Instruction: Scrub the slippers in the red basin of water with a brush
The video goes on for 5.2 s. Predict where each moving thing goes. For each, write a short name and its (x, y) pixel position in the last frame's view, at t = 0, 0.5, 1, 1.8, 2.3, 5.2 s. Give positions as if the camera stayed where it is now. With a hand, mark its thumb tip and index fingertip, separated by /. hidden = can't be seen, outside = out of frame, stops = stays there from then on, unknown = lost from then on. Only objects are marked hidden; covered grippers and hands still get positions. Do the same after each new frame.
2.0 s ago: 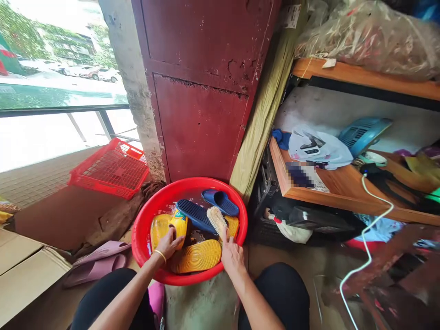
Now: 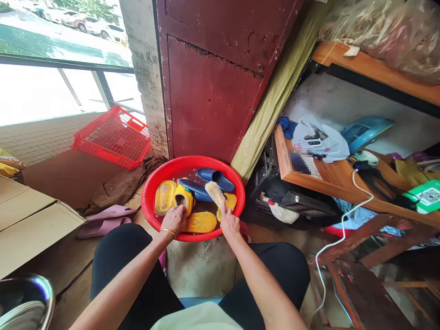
scrub brush with blue handle: (216, 194) (215, 197) (191, 201) (198, 195) (201, 193) (197, 215)
left hand: (185, 214)/(185, 216) (184, 216)/(184, 216) (184, 219)/(187, 211) (184, 222)/(191, 215) (186, 209)/(190, 204) (182, 190)/(184, 191)
right hand: (226, 217)/(223, 202) (226, 218)/(220, 203) (203, 217)/(197, 203) (205, 212)/(200, 201) (208, 207)/(205, 196) (197, 217)/(191, 216)

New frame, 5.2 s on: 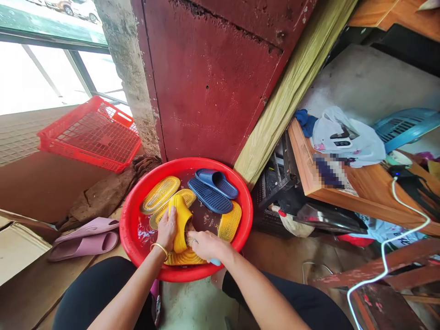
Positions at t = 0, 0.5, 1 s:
left hand: (174, 208)/(178, 206) (163, 207)/(178, 209) (172, 207)/(176, 205)
right hand: (194, 245)/(187, 242) (198, 261)/(189, 244) (203, 255)/(193, 242)

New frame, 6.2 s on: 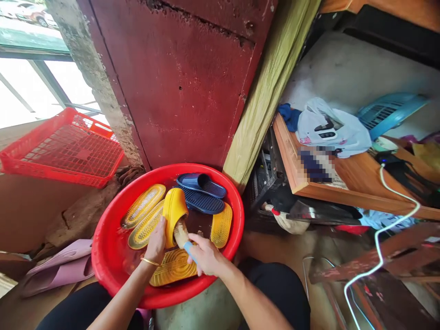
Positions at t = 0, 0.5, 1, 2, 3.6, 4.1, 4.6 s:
scrub brush with blue handle: (183, 237) (186, 247) (192, 225) (195, 226) (196, 201) (203, 206) (194, 207)
yellow clog slipper: (175, 214) (167, 210) (158, 204) (162, 199) (176, 210) (177, 209) (157, 207)
right hand: (190, 246)/(184, 237) (199, 266)/(188, 251) (213, 243)/(204, 233) (214, 245)/(209, 234) (208, 229)/(206, 212) (213, 228)/(212, 216) (210, 233)/(211, 215)

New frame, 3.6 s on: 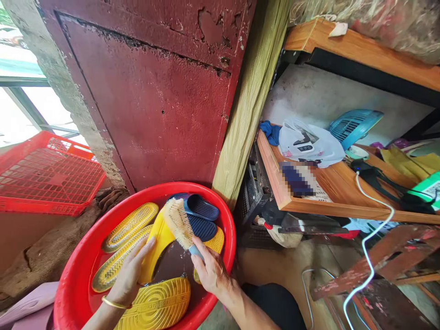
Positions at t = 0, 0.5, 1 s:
scrub brush with blue handle: (181, 226) (189, 230) (180, 233)
yellow clog slipper: (158, 240) (158, 239) (136, 239)
left hand: (159, 241)/(159, 233) (161, 244)/(158, 233) (134, 239)/(142, 232)

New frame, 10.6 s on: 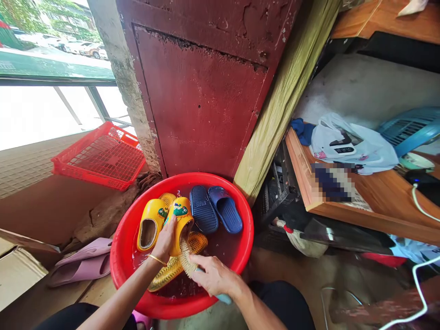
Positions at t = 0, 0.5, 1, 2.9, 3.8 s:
scrub brush with blue handle: (190, 262) (195, 256) (213, 234) (222, 219) (207, 225)
yellow clog slipper: (179, 223) (181, 222) (172, 198) (161, 213) (164, 213)
left hand: (179, 216)/(183, 215) (186, 218)/(186, 216) (179, 212)/(164, 195) (167, 214)/(162, 203) (196, 225)/(194, 225)
right hand: (194, 274)/(183, 269) (196, 266)/(186, 258) (221, 257)/(213, 238) (222, 234)/(223, 219) (219, 248)/(213, 230)

